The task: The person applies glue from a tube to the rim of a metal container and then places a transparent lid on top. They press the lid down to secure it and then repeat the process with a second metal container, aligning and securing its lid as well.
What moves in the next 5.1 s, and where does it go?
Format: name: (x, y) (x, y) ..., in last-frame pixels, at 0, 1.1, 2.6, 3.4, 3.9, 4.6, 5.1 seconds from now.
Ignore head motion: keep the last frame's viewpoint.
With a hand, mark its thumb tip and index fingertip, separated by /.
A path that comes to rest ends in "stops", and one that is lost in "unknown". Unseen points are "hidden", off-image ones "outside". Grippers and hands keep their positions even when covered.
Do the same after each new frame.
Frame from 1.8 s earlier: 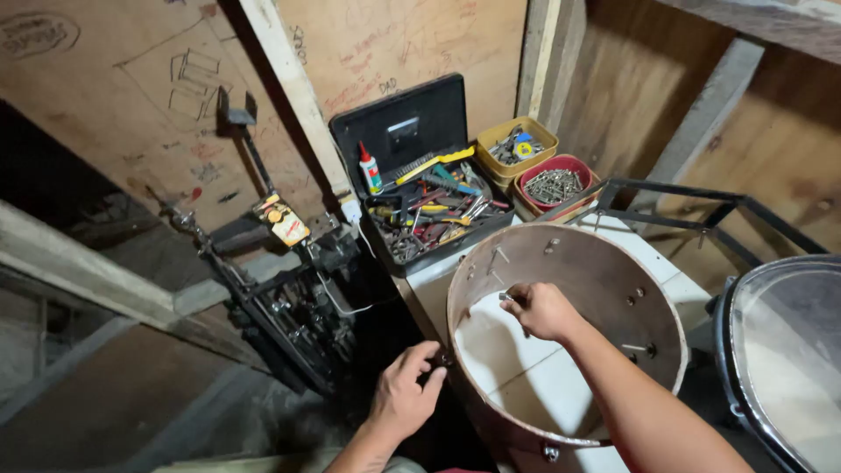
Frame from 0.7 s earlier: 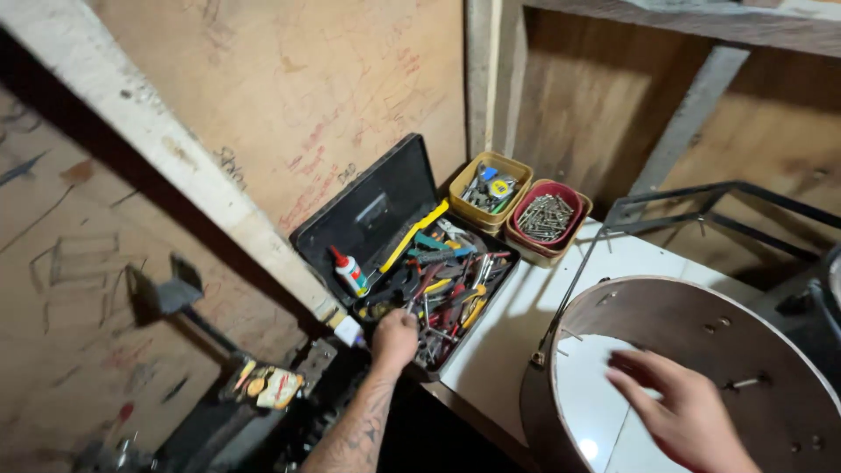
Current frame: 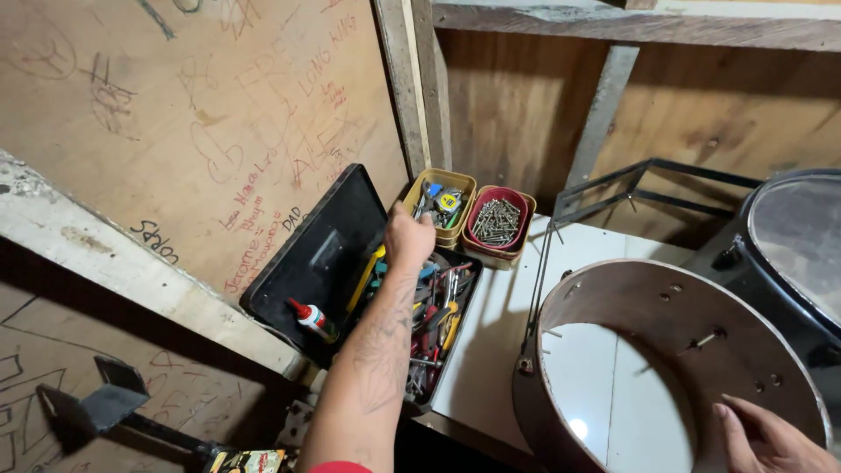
white glue bottle with red nozzle: (314, 319) (306, 309) (467, 355) (475, 348) stops
left hand: (424, 214)/(406, 208) (349, 326)/(318, 298) (451, 367)/(477, 346) (458, 365)/(491, 346) stops
right hand: (724, 403)/(730, 389) (714, 412)/(713, 400) stops

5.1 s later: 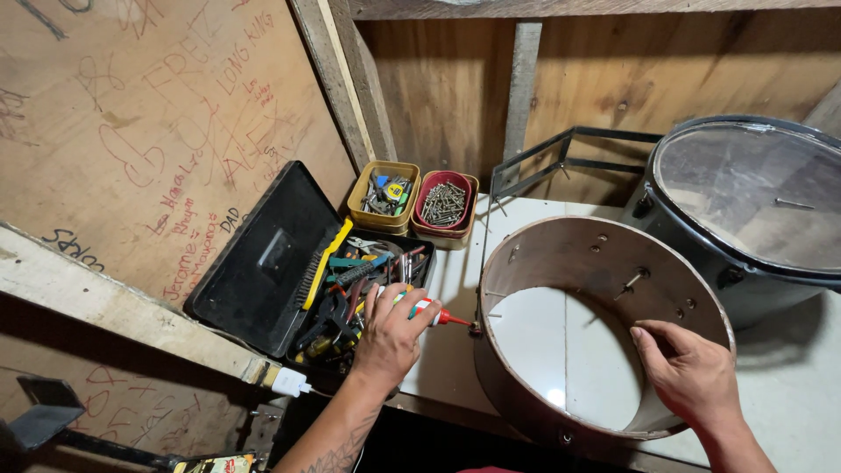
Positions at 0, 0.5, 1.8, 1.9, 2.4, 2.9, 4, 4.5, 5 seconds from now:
white glue bottle with red nozzle: (426, 310) (426, 309) (427, 310) (426, 308) (426, 307) (426, 308) (430, 393) (505, 469) (524, 463)
left hand: (408, 328)/(437, 306) (411, 329)/(439, 306) (416, 318)/(439, 306) (412, 319)/(438, 305) (416, 317)/(439, 304) (413, 318)/(439, 306) (445, 403)/(413, 375) outside/(499, 448) outside/(530, 444)
right hand: (638, 333)/(639, 326) (637, 333)/(637, 328) (638, 333)/(638, 327) (638, 333)/(638, 327) (638, 333)/(639, 326) (638, 333)/(640, 326) (684, 436)/(685, 401) (686, 433)/(695, 405) (720, 434)/(695, 408)

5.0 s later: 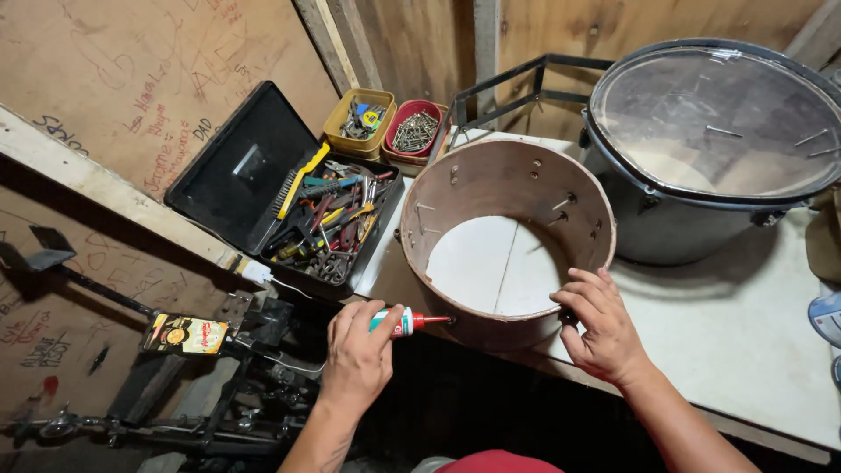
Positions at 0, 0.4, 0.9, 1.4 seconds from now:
right hand: (573, 322)/(555, 299) (577, 321)/(555, 299) (588, 313)/(575, 277) (599, 306)/(589, 268)

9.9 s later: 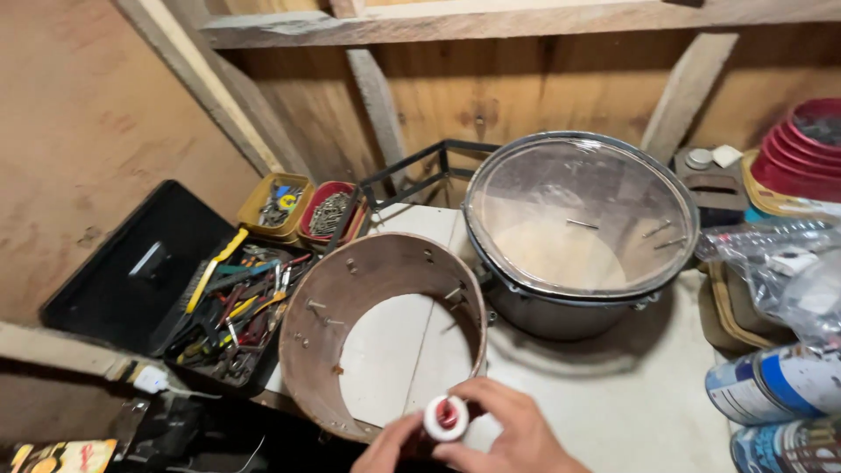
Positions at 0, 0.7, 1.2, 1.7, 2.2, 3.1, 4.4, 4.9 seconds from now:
white glue bottle with red nozzle: (445, 419) (212, 372) (236, 332) (359, 331) (364, 334) (350, 330) (423, 284) (453, 288)
open brown drum shell: (384, 338) (402, 341) (458, 415) outside outside outside outside outside
black metal frame: (423, 168) (423, 168) (398, 222) (416, 239) stops
dark drum with transparent lid: (578, 226) (578, 226) (587, 246) (605, 266) (589, 264) stops
left hand: (416, 454)/(428, 417) (224, 383)/(212, 355) (241, 348)/(243, 320) (343, 328)/(363, 321) (361, 326)/(373, 336) (356, 332)/(360, 336) (406, 289)/(430, 271) (438, 292)/(462, 277)
right hand: (434, 449)/(447, 401) (293, 393)/(305, 398) outside outside outside outside outside outside

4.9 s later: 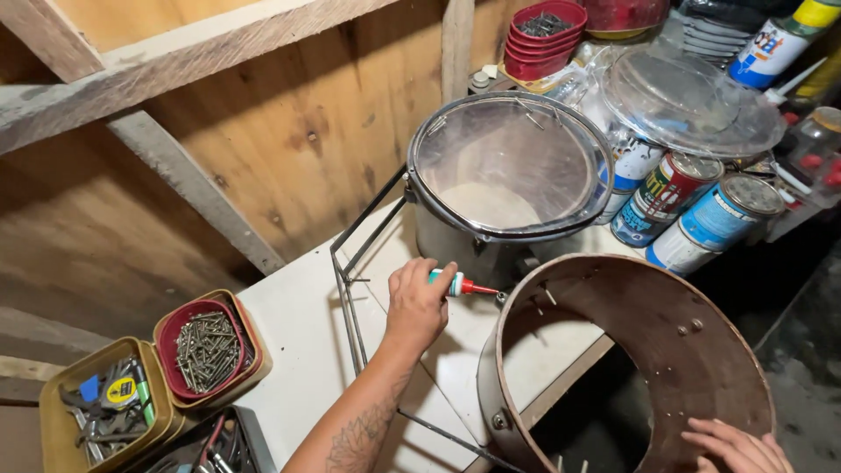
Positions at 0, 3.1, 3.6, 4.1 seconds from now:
white glue bottle with red nozzle: (449, 282) outside outside outside
open brown drum shell: (628, 378) hidden hidden (621, 351)
left hand: (435, 300)/(453, 266) (16, 171)/outside (10, 62)/outside (283, 249)/(247, 227)

